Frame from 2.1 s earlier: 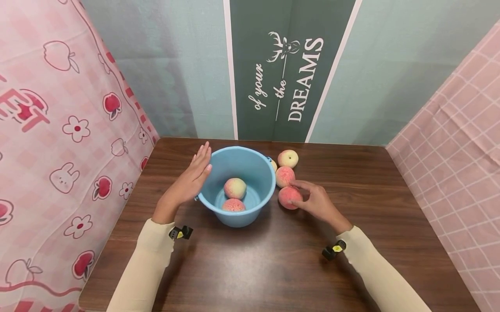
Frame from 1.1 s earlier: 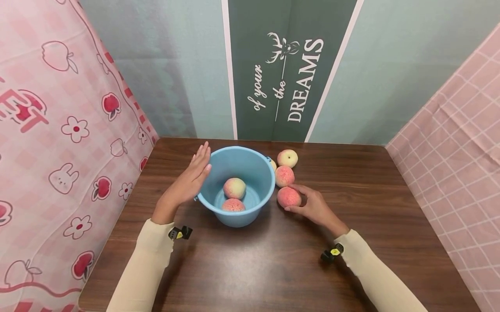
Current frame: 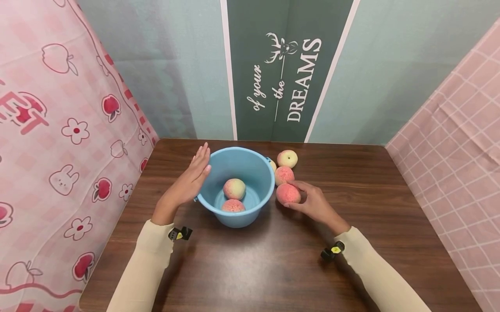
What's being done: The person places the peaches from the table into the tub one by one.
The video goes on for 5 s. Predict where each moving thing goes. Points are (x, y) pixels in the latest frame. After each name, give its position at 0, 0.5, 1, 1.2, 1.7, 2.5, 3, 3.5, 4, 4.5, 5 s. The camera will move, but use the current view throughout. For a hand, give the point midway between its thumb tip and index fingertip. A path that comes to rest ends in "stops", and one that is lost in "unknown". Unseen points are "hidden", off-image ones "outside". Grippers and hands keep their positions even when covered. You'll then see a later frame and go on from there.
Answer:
large pink peach: (288, 194) (290, 191) (293, 185) (295, 181) (297, 174) (296, 169) (293, 170) (287, 172) (283, 171) (276, 169) (268, 169)
right hand: (293, 195) (295, 191) (297, 185) (299, 182) (302, 174) (303, 169) (299, 169) (294, 171) (289, 170) (281, 169) (272, 170)

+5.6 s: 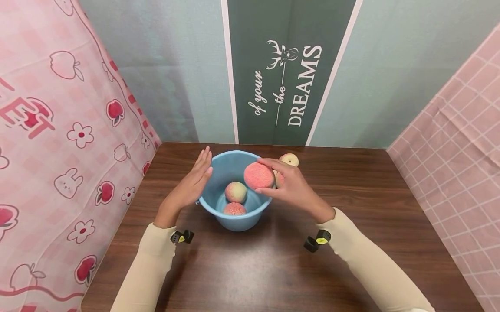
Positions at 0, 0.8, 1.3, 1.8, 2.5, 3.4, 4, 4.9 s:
large pink peach: (259, 177) (248, 185) (246, 187) (253, 199) stops
pink and pale green peach: (280, 180) (280, 180) (280, 180) (280, 180) (280, 180) (280, 180) (280, 180) (290, 182)
right hand: (262, 177) (251, 187) (248, 189) (253, 183) (274, 174) (294, 175) (296, 180) (294, 181)

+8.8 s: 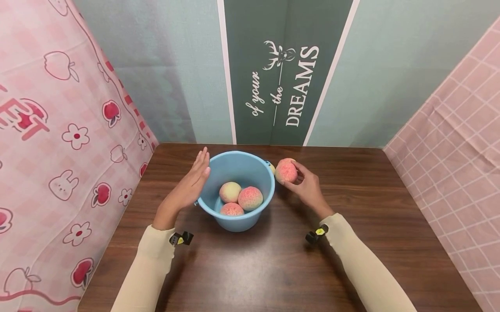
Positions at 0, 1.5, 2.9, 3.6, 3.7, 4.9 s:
pink and pale green peach: (287, 172) (285, 163) (280, 161) (271, 162) (267, 165) (248, 173)
right hand: (293, 172) (292, 162) (288, 160) (278, 162) (274, 164) (253, 174)

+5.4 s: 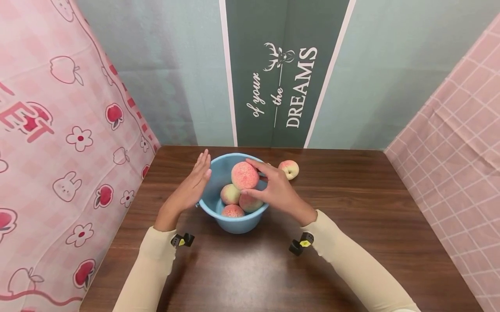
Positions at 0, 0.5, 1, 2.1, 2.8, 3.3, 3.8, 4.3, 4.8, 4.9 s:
pink and pale green peach: (245, 176) (221, 197) stops
right hand: (250, 177) (251, 175) (262, 171) (284, 157) (292, 153) (293, 154) (294, 157) (294, 160) stops

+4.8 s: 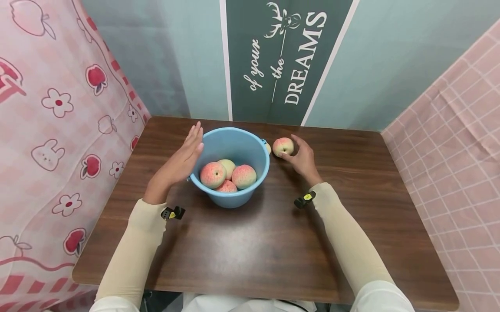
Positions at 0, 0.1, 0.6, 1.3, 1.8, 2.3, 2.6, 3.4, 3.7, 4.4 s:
pale yellow peach with pink blush: (283, 147) (283, 148) (284, 148) (285, 147) (286, 148) (289, 147) (289, 146) (288, 142) (287, 139) (284, 133)
right hand: (292, 143) (291, 144) (290, 145) (290, 145) (291, 145) (294, 145) (294, 144) (294, 140) (292, 138) (289, 134)

